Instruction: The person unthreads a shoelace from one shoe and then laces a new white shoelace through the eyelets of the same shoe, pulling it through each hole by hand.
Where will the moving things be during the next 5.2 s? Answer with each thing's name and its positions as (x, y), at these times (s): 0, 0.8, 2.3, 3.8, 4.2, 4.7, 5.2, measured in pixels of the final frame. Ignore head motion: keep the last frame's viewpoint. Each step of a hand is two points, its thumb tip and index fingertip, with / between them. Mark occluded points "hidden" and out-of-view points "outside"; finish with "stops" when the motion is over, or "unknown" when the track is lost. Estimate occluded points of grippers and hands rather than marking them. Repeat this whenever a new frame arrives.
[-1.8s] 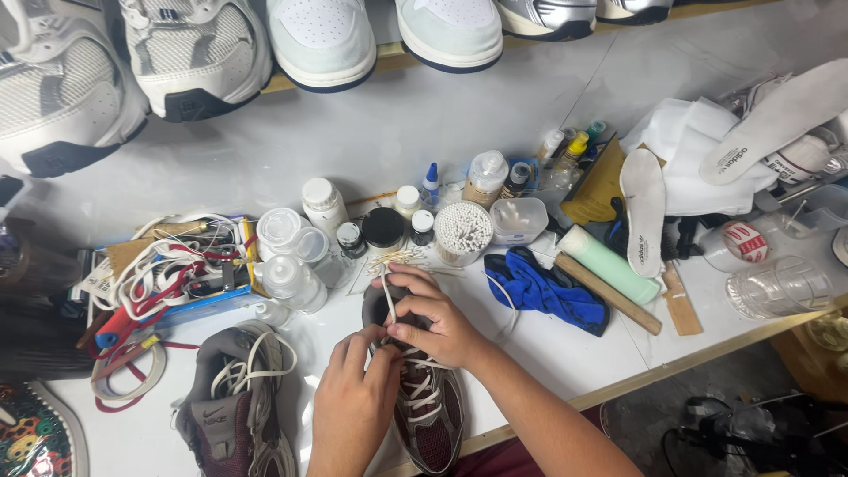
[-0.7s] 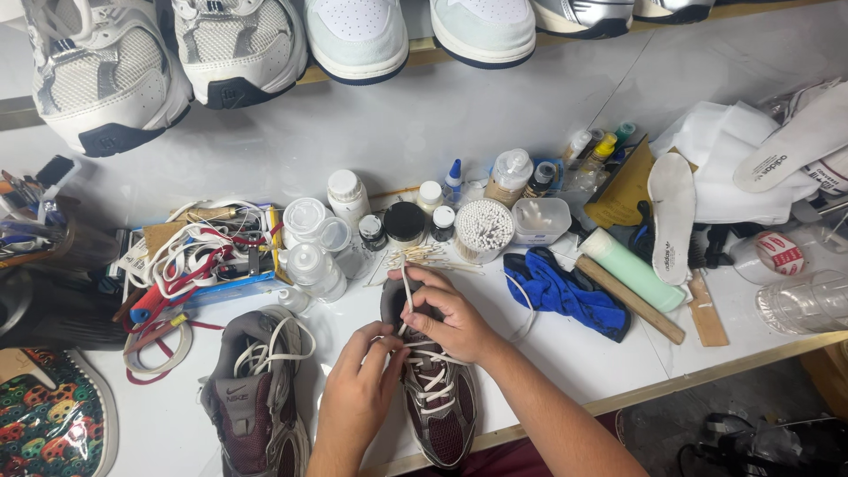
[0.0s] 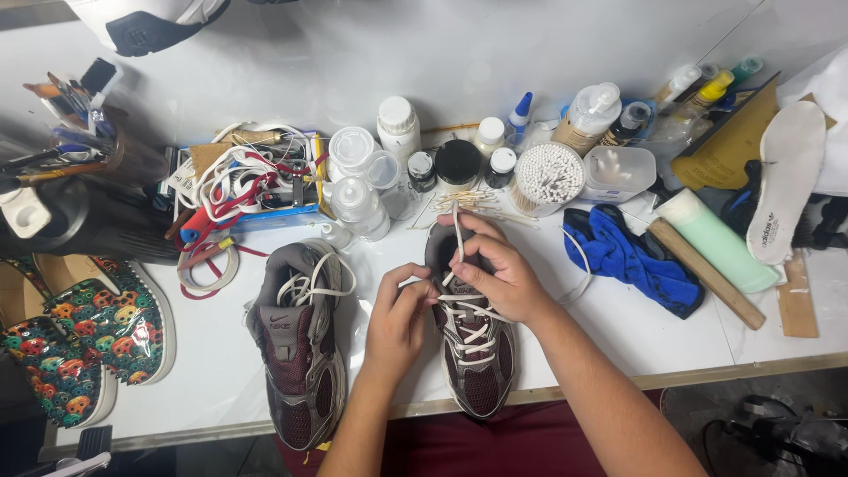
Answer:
white shoelace: (468, 307) (469, 311) (479, 310) (489, 325) (486, 326) (489, 327) (480, 316)
left hand: (427, 299)/(432, 288) (444, 316)/(440, 297) (476, 283)/(470, 275) (481, 304)/(485, 287) (485, 303)/(493, 280) (486, 303)/(489, 283) (450, 280)/(454, 270)
right hand: (455, 267)/(460, 269) (463, 269)/(468, 267) (545, 259)/(548, 246) (511, 303)/(516, 299) (511, 297)/(514, 296) (507, 303)/(510, 299) (492, 305)/(493, 284)

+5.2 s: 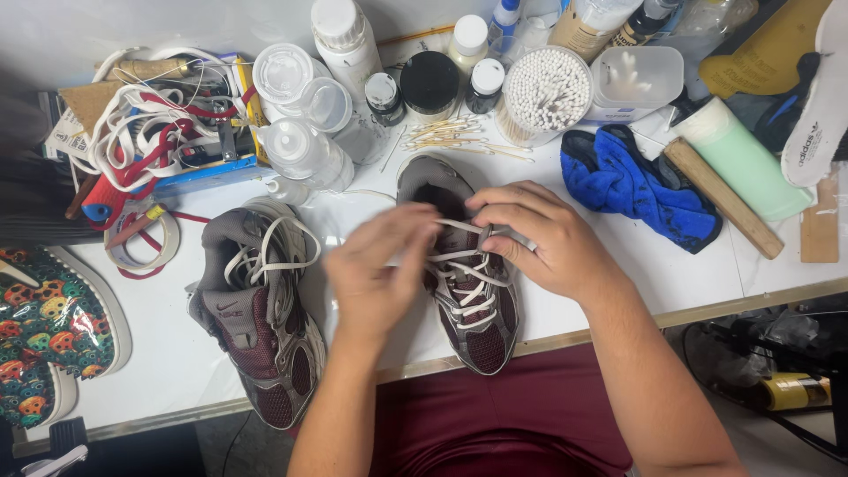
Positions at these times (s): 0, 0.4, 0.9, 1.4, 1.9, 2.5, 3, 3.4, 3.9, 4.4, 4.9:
white shoelace: (468, 265) (438, 244) (468, 256) (481, 252) (474, 262) (469, 256) (459, 258) (467, 257) stops
left hand: (429, 225)/(432, 212) (123, 240)/(117, 249) (454, 274)/(446, 254) (485, 258)/(479, 246) (473, 244)/(466, 226) (456, 221)/(450, 212) (442, 230)/(436, 221) (456, 230)/(446, 219) (456, 224)/(453, 221) (445, 255)/(447, 211) (469, 227)/(460, 213)
right hand: (481, 247)/(481, 222) (500, 223)/(480, 222) (491, 241)/(494, 237) (489, 251)/(494, 242) (499, 247)/(498, 252) (498, 233)/(492, 227) (490, 243)/(481, 232) (486, 233)/(478, 212) (486, 235)/(482, 212) (485, 238)/(481, 219) (479, 241)/(482, 238)

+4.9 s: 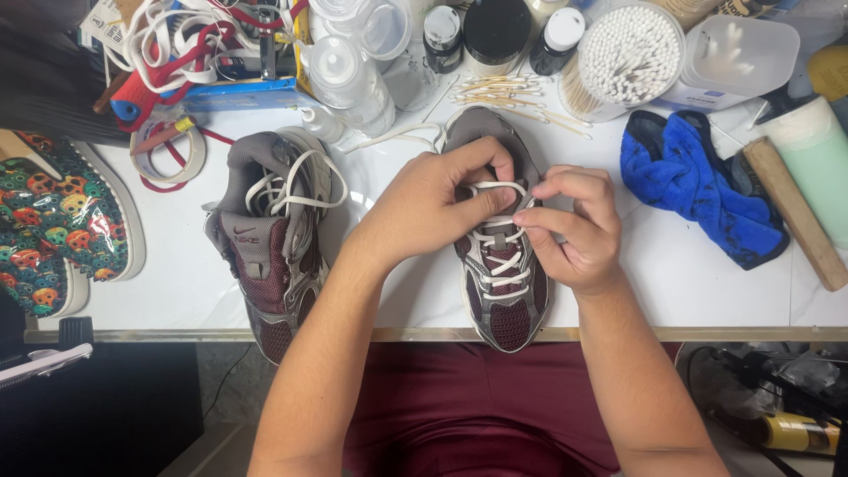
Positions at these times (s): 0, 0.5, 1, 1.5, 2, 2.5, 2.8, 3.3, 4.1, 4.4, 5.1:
white shoelace: (501, 227) (505, 229) (507, 226) (508, 210) (517, 222) (523, 210) (523, 207) (510, 226) (510, 226) (506, 226) (499, 225)
left hand: (512, 198)/(504, 181) (519, 188)/(511, 175) (519, 184)/(499, 181) (513, 224)/(514, 213) (515, 201)/(523, 172) (522, 218)/(516, 204) (513, 222)/(511, 208) (496, 194)/(500, 154) (505, 195)/(510, 178) (494, 183)/(494, 178) (489, 197)/(485, 157)
right hand: (517, 216)/(521, 213) (535, 203)/(531, 204) (548, 188)/(556, 191) (525, 206)/(526, 200) (533, 190)/(541, 195) (535, 198)/(540, 200) (529, 196)/(540, 196) (525, 194)/(532, 198) (527, 192)/(531, 188) (526, 192)/(527, 187) (522, 202)/(515, 174)

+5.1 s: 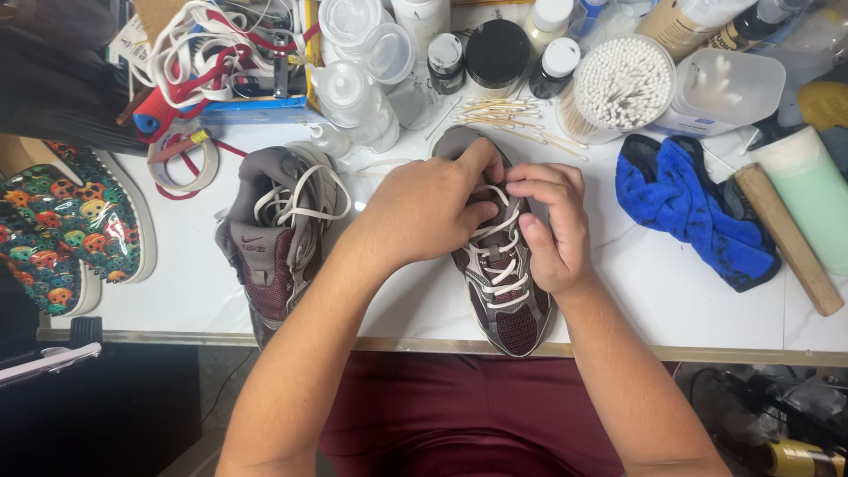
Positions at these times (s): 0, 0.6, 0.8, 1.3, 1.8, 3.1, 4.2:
maroon and grey sneaker: (497, 246) (496, 243) (494, 243) (496, 287) (477, 316) (506, 305) (524, 301)
white shoelace: (498, 237) (496, 233) (496, 233) (499, 273) (480, 291) (531, 283) (530, 280)
left hand: (490, 210)/(487, 173) (501, 196)/(485, 176) (500, 205)/(487, 177) (497, 246)/(502, 229) (457, 258)/(471, 225) (539, 249)/(543, 237) (521, 315)/(511, 244)
right hand: (520, 215)/(514, 190) (524, 210)/(520, 182) (521, 212)/(513, 186) (531, 278)/(535, 254) (504, 294)/(514, 258) (588, 279)/(616, 240) (559, 298)/(550, 253)

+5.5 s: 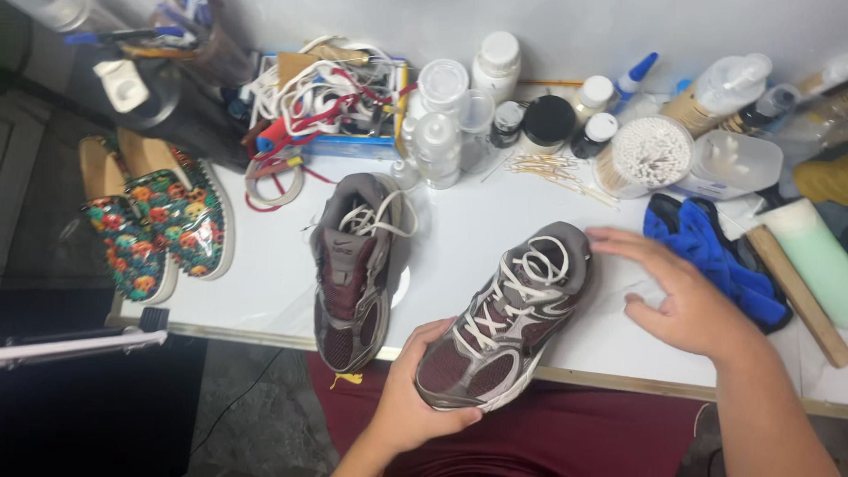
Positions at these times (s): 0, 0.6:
maroon and grey sneaker: (506, 322) (274, 236)
white shoelace: (514, 294) (279, 155)
left hand: (478, 415)/(454, 324) (246, 291)/(251, 262)
right hand: (633, 304)/(605, 252) (446, 341)/(466, 208)

